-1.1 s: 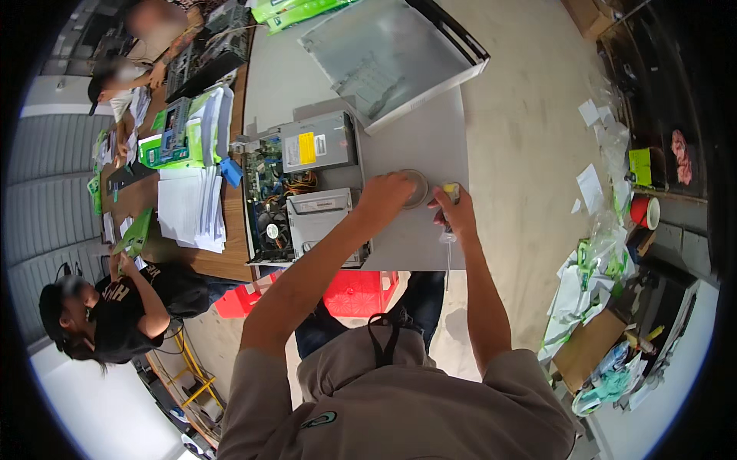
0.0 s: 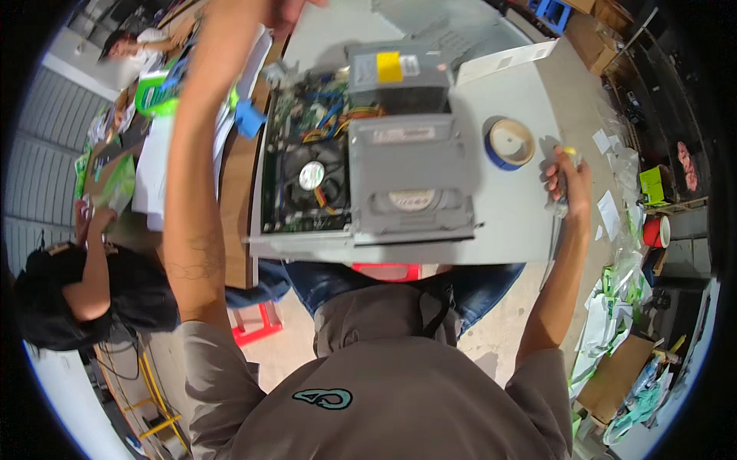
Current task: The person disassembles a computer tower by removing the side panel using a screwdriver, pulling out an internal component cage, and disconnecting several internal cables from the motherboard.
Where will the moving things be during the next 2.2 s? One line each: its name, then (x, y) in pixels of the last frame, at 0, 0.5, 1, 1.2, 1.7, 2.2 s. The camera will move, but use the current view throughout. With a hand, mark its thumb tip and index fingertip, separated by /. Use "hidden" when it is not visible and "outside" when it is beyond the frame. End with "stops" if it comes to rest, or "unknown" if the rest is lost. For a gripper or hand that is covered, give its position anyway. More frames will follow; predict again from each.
long screwdriver with plastic-wrapped yellow and black handle: (558, 200) (561, 197) (593, 190) (637, 183) (539, 69) (438, 49)
left hand: outside/(316, 4) (302, 135)/(304, 135) (364, 204)/(372, 193) (393, 133)/(406, 119) (336, 130)/(351, 118) (329, 136)/(343, 120)
right hand: (559, 149)/(558, 161) (564, 145)/(561, 154) (631, 138)/(602, 128) (703, 143)/(668, 112) (625, 29)/(575, 3) outside

